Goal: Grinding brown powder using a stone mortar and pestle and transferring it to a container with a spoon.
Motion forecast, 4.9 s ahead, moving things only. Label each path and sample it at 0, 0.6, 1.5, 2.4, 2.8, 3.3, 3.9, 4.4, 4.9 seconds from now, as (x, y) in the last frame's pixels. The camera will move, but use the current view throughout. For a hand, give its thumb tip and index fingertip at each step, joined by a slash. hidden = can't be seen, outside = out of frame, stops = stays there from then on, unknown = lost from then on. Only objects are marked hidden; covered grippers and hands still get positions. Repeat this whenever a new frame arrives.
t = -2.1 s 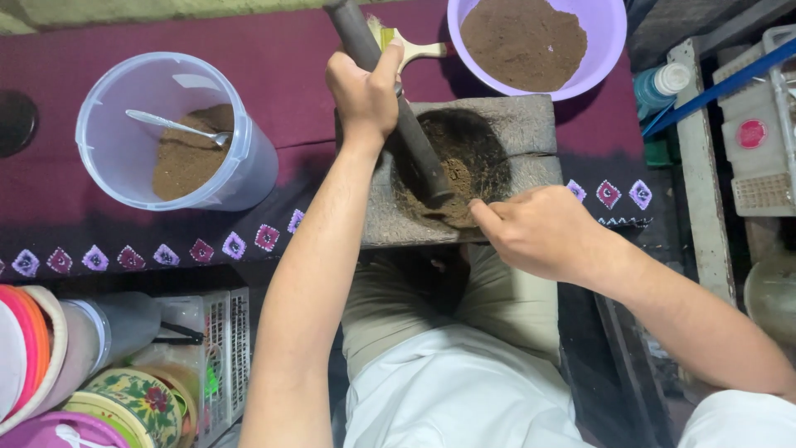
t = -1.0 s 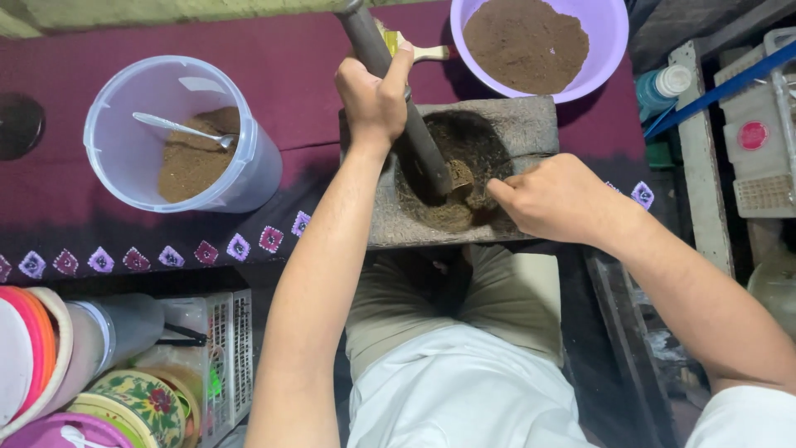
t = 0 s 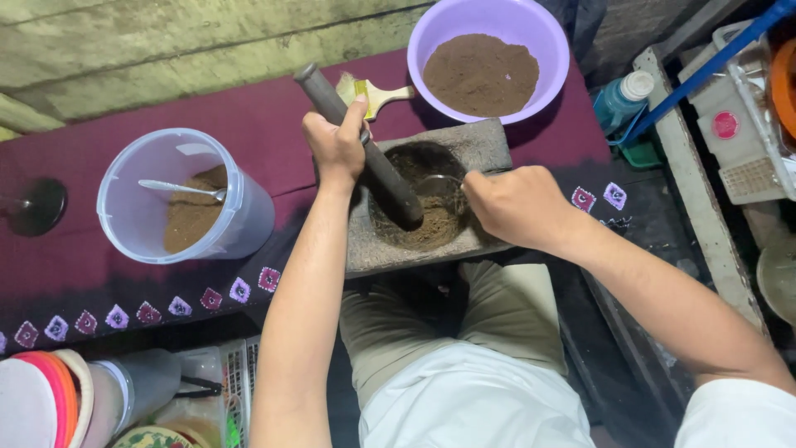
long dark stone pestle: (361, 146) (366, 152) (372, 160) (408, 208) (428, 212) (425, 209) (432, 176) (448, 202) (421, 225)
metal spoon: (460, 184) (519, 72) (507, 102) stops
left hand: (361, 99)/(364, 131) (369, 107)/(366, 134) (364, 100)/(364, 119) (438, 178)/(430, 213) (460, 186)/(442, 219) (456, 183)/(440, 215) (469, 154)/(454, 165) (403, 167)/(366, 161) (390, 170)/(363, 169)
right hand: (476, 188)/(490, 199) (548, 81)/(540, 82) (415, 133)/(443, 145) (414, 155)/(450, 148) (409, 155)/(457, 147) (409, 153)/(455, 145) (414, 127)/(450, 138) (436, 143)/(445, 178) (418, 185)/(428, 222)

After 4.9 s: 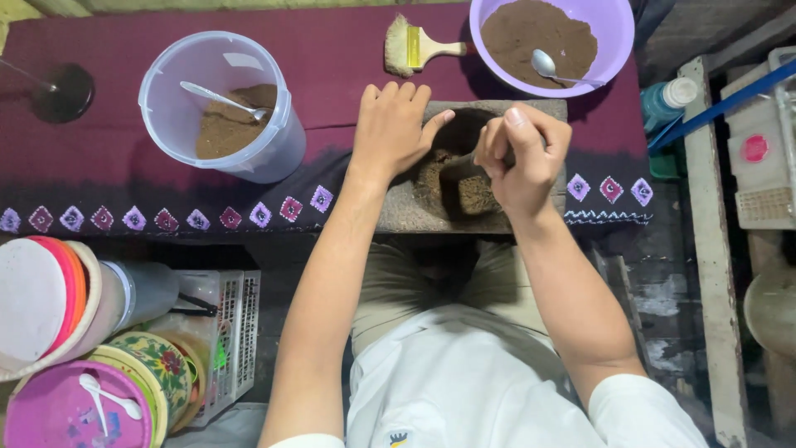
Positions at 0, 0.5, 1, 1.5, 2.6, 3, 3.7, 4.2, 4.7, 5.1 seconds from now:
long dark stone pestle: (495, 158) (494, 172) (487, 171) (510, 177) (468, 150) (476, 158) (501, 166) (497, 160) (505, 175) (498, 169)
right hand: (506, 115)/(499, 158) (530, 160)/(529, 197) (526, 177)/(537, 214) (577, 194)/(574, 229) (492, 142)/(507, 178) (524, 166)/(543, 186) (560, 182)/(570, 211) (557, 167)/(563, 199) (575, 191)/(582, 226) (563, 184)/(573, 216)

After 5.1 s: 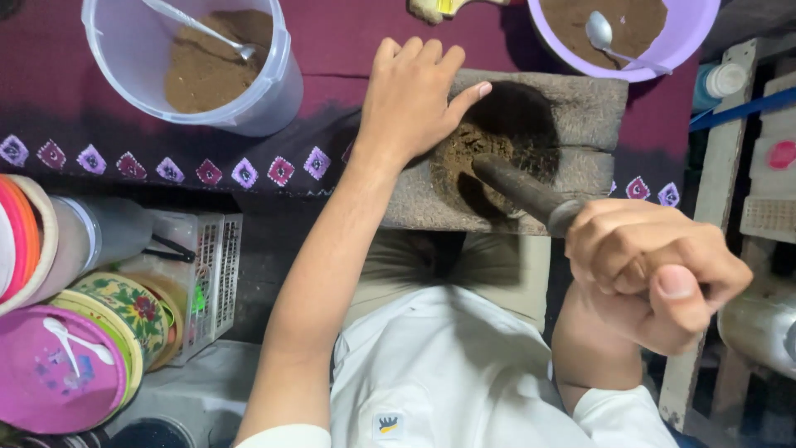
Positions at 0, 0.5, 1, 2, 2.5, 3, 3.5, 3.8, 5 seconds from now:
long dark stone pestle: (562, 218) (567, 190) (537, 171) (534, 162) (540, 189) (553, 201) (582, 227) (542, 192) (517, 150)
right hand: (657, 275)/(645, 297) (647, 217)/(639, 251) (594, 165)/(624, 155) (597, 137)/(597, 181) (599, 206)/(587, 242) (634, 239)/(620, 270) (703, 297)/(665, 316) (614, 202)/(598, 237) (572, 131)/(573, 166)

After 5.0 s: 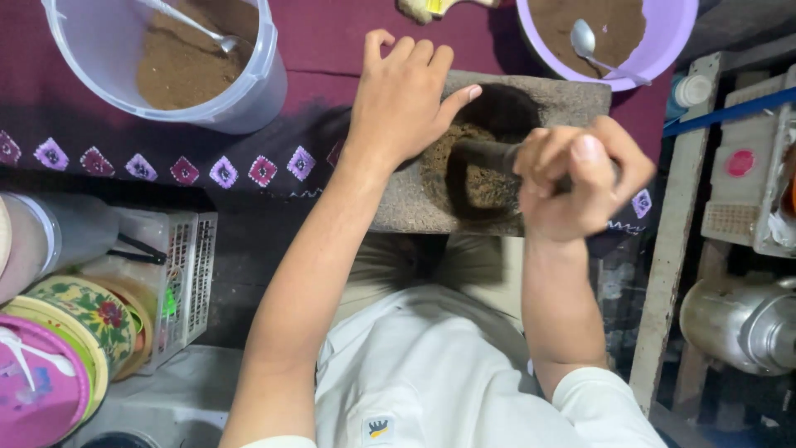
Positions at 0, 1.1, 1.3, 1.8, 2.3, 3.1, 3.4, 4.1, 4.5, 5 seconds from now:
long dark stone pestle: (516, 159) (540, 204) (552, 177) (512, 194) (522, 184) (539, 222) (556, 228) (544, 151) (598, 84) (559, 134)
left hand: (480, 88)/(439, 68) (479, 90)/(436, 69) (479, 89)/(436, 66) (478, 85)/(437, 64) (474, 85)/(433, 67) (478, 82)/(436, 68) (477, 83)/(436, 65) (480, 71)/(441, 64) (558, 127)/(555, 59) (654, 63)/(597, 103)
right hand: (571, 143)/(570, 177) (615, 224)/(591, 253) (654, 187)/(650, 216) (571, 195)/(551, 220) (591, 162)/(565, 202) (610, 241)/(628, 258) (662, 282)/(627, 308) (578, 110)/(560, 153) (679, 10)/outside (541, 64)/(546, 81)

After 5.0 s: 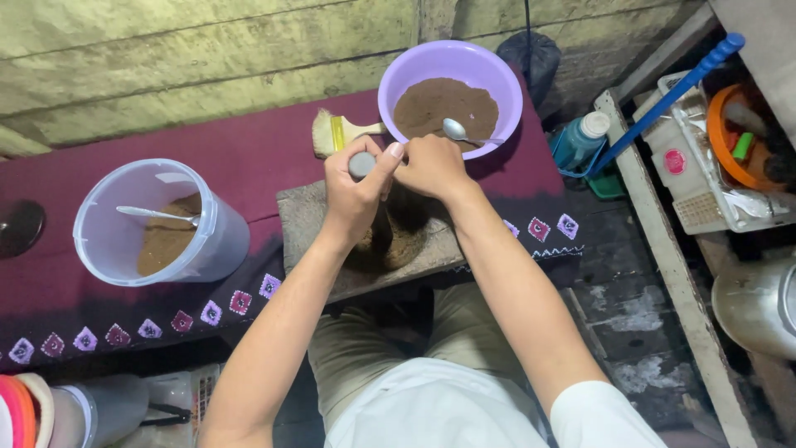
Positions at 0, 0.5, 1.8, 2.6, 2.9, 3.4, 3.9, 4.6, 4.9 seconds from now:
long dark stone pestle: (372, 203) (354, 236) (383, 249) (374, 260) (372, 266) (376, 251) (362, 237) stops
left hand: (402, 145)/(389, 177) (381, 203)/(366, 250) (402, 251)/(368, 286) (394, 248)/(372, 282) (382, 259)/(363, 292) (387, 248)/(372, 282) (373, 223)/(358, 262) (389, 215)/(369, 253) (386, 212)/(361, 243)
right hand: (387, 161)/(406, 169) (379, 176)/(396, 179) (375, 185)/(401, 179) stops

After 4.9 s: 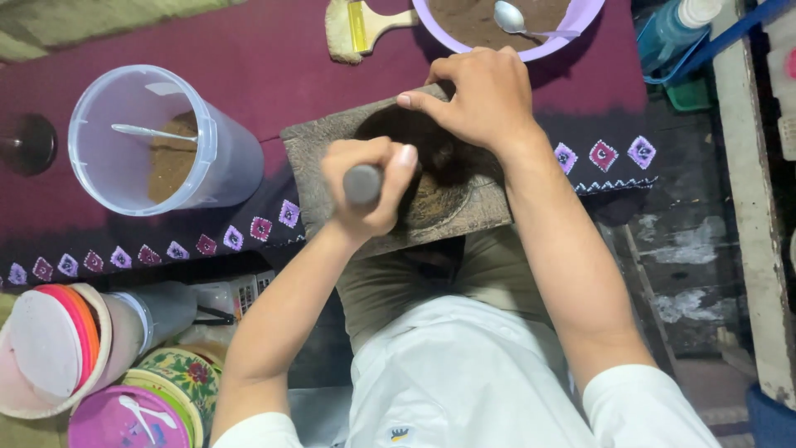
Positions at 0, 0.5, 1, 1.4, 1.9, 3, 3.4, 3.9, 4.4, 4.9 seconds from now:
long dark stone pestle: (381, 185) (376, 175) (368, 179) (371, 199) (367, 195) (397, 186) (387, 162) (391, 158) (396, 191) (371, 208)
left hand: (408, 149)/(375, 190) (394, 148)/(369, 190) (387, 158)/(363, 198) (390, 187)/(357, 231) (386, 182)/(350, 225) (439, 164)/(404, 200) (412, 150)/(383, 194) (414, 146)/(382, 190) (424, 185)/(386, 222) (386, 195)/(367, 240)

